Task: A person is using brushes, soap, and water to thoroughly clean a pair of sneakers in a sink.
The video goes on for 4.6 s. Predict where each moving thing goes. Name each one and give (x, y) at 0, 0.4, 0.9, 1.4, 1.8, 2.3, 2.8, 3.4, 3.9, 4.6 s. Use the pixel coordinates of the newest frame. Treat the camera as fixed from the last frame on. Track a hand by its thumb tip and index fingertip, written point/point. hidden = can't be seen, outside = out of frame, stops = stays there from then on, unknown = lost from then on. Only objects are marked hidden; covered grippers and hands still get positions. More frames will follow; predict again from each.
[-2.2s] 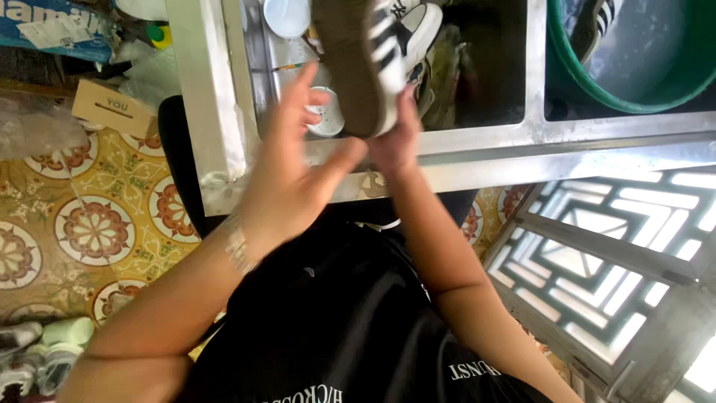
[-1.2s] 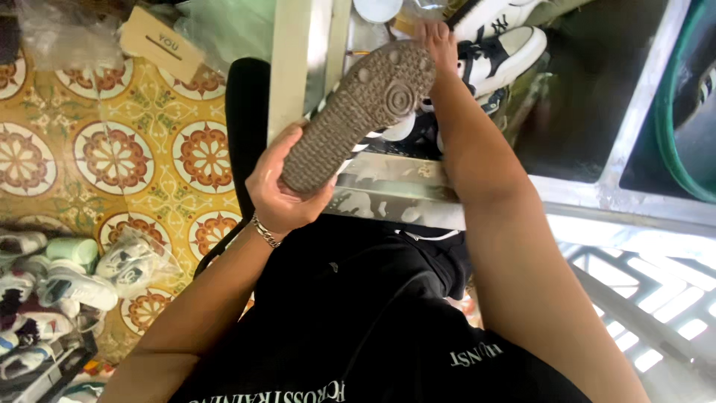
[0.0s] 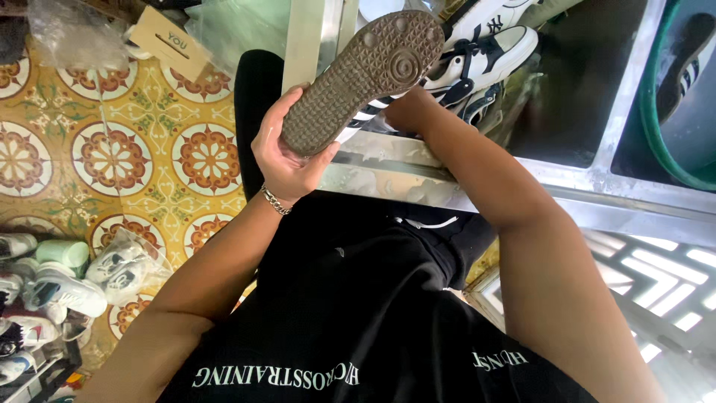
white sneaker with black stripes and brown sole: (362, 83) (363, 91) (426, 138) (463, 147) (461, 144) (464, 144) (467, 145) (459, 148) (458, 141) (455, 143)
yellow scrub brush: hidden hidden (571, 95) (508, 127) (475, 124) (523, 131) (489, 147) (495, 126) (497, 127) (485, 128)
left hand: (341, 140)/(299, 93) (340, 145)/(301, 96) (392, 170)/(385, 118) (442, 175)/(427, 131) (442, 178)/(425, 134) (441, 176)/(423, 135) (441, 179)/(426, 137) (439, 182)/(423, 143) (438, 174)/(419, 128) (437, 177)/(414, 132)
right hand: (392, 117)/(396, 118) (422, 101)/(424, 85) (584, 99)/(587, 69) (500, 137)/(514, 118) (481, 138)/(489, 138) (506, 135)/(505, 147) (496, 152)/(496, 156) (492, 134)/(499, 129) (471, 140)/(472, 145) (461, 133)/(466, 150)

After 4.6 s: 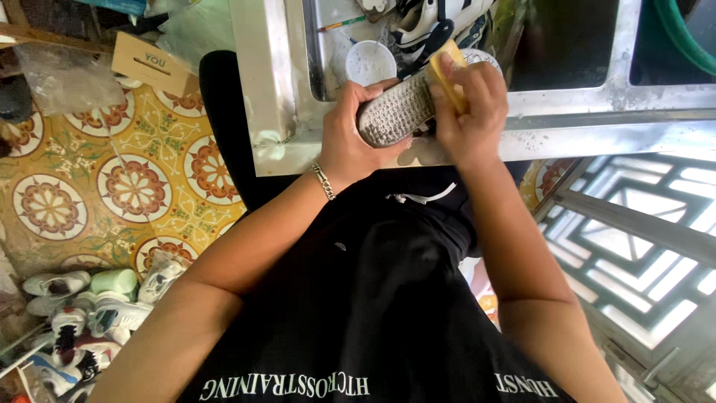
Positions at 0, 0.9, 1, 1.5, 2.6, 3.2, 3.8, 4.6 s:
yellow scrub brush: (450, 76) (397, 128) (475, 83) (376, 127) (469, 70) (496, 60) (512, 69) (484, 86)
right hand: (425, 88)/(435, 106) (406, 141)/(400, 137) (463, 99)/(456, 108) (402, 127)/(393, 130) (459, 84)/(469, 79) (476, 67)/(484, 57) (494, 73)/(502, 71) (476, 88)/(482, 86)

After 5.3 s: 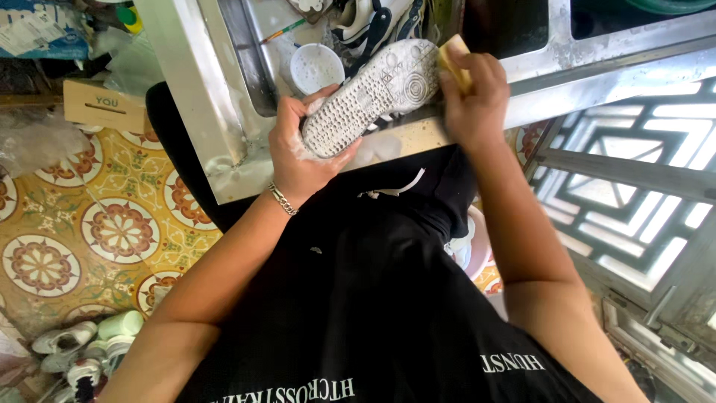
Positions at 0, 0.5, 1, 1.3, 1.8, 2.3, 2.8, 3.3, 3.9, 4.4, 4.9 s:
white sneaker with black stripes and brown sole: (371, 97) (368, 99) (362, 99) (365, 101) (370, 95) (362, 100) (362, 95) (371, 92) (252, 85) (264, 134) (257, 153)
yellow scrub brush: (455, 64) (380, 109) (370, 84) (382, 72) (311, 159) (382, 74) (356, 92) (335, 127) (466, 1) (461, 5) (461, 5)
black brush with handle: (374, 32) (374, 32) (374, 32) (374, 32) (374, 32) (374, 32) (374, 32) (374, 32) (374, 32) (367, 29) (360, 26)
left hand: (364, 139)/(314, 118) (362, 140)/(315, 117) (359, 134)/(314, 115) (362, 141)/(315, 112) (354, 133)/(311, 120) (363, 140)/(311, 117) (359, 137)/(314, 118) (357, 140)/(311, 120) (264, 149)/(269, 160) (248, 180)/(244, 175) (225, 194)/(229, 162)
right hand: (435, 72)/(443, 82) (381, 112)/(389, 108) (370, 94)/(379, 96) (374, 84)/(383, 91) (334, 159)/(314, 152) (391, 94)/(379, 97) (366, 104)/(361, 112) (356, 135)/(342, 133) (453, 17)/outside (385, 53)/(384, 55) (384, 41)/(398, 55)

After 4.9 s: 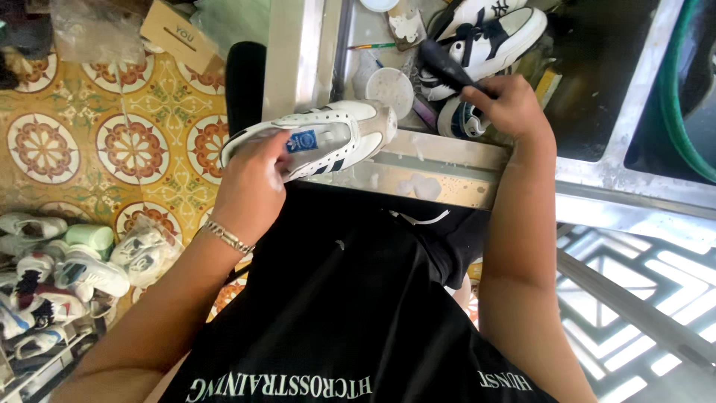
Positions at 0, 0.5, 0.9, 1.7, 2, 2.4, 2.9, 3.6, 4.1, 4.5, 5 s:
white sneaker with black stripes and brown sole: (315, 141) (318, 135) (319, 148) (331, 145) (346, 151) (360, 139) (383, 118) (393, 115) (399, 119) (403, 132) (387, 130)
black brush with handle: (452, 72) (405, 109) (447, 47) (392, 77) (421, 57) (429, 59) (420, 116) (384, 140) (495, 88) (498, 107) (461, 132)
left hand: (271, 165)/(288, 139) (295, 160)/(276, 128) (288, 167)/(287, 134) (316, 149)/(294, 128) (334, 143)/(328, 139) (358, 145)/(375, 123) (362, 144)/(392, 111) (362, 145)/(390, 120) (369, 102)/(414, 89) (400, 136)/(423, 114) (425, 177)/(431, 139)
right hand: (464, 91)/(470, 108) (403, 117)/(400, 102) (477, 72)/(470, 54) (391, 139)/(401, 108) (391, 132)/(422, 103) (424, 104)/(434, 95) (438, 139)/(439, 123) (421, 150)/(420, 157) (484, 120)/(484, 126) (485, 136)/(487, 135) (455, 158)/(459, 155)

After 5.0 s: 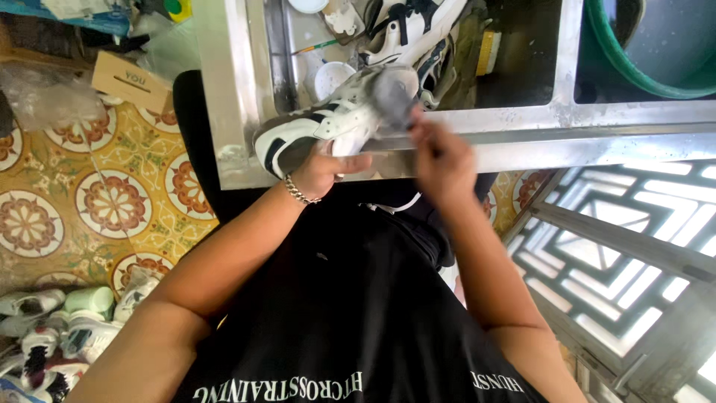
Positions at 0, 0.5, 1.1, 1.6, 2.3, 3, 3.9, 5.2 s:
white sneaker with black stripes and brown sole: (336, 121) (342, 126) (347, 131) (357, 126) (357, 130) (340, 115) (337, 106) (329, 92)
black brush with handle: (401, 105) (416, 96) (415, 83) (351, 144) (358, 149) (393, 109) (368, 116) (330, 148)
left hand: (382, 157)/(381, 121) (387, 180)/(389, 123) (391, 185)/(393, 139) (401, 193)/(403, 158) (403, 197)/(402, 160) (378, 172)/(384, 119) (262, 102)/(346, 81) (214, 46)/(324, 41)
right hand: (410, 134)/(413, 130) (425, 127)/(426, 127) (427, 112)/(430, 102) (384, 147)/(377, 136) (390, 154)/(385, 146) (411, 138)/(411, 132) (398, 133)/(394, 141) (363, 152)/(367, 161)

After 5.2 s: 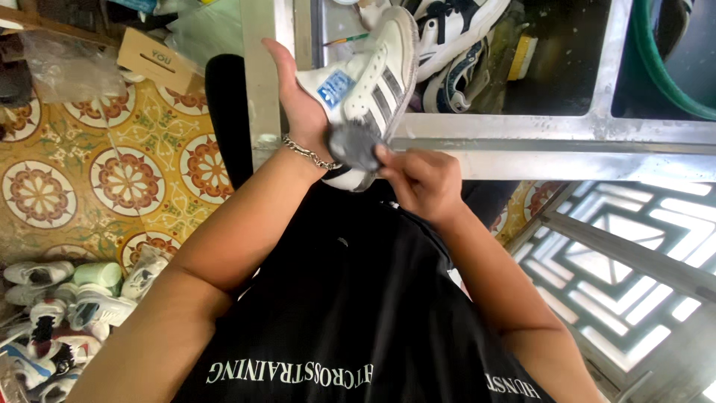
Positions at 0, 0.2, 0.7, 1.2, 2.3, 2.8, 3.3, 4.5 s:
white sneaker with black stripes and brown sole: (373, 95) (368, 104) (372, 105) (370, 108) (386, 107) (382, 115) (356, 100) (331, 110)
black brush with handle: (364, 150) (424, 86) (370, 161) (425, 102) (368, 176) (452, 80) (417, 118) (409, 47)
left hand: (266, 44)/(371, 45) (277, 40)/(385, 46) (285, 26)/(368, 42) (291, 27)/(366, 32) (323, 26)/(391, 28) (313, 41)/(390, 42) (362, 210)/(366, 135) (344, 202)/(330, 161)
right hand: (398, 156)/(399, 165) (434, 121)/(435, 115) (398, 167)/(394, 162) (431, 132)/(432, 124) (403, 174)/(398, 173) (461, 111)/(451, 117) (430, 139)/(433, 132) (439, 70)/(430, 54)

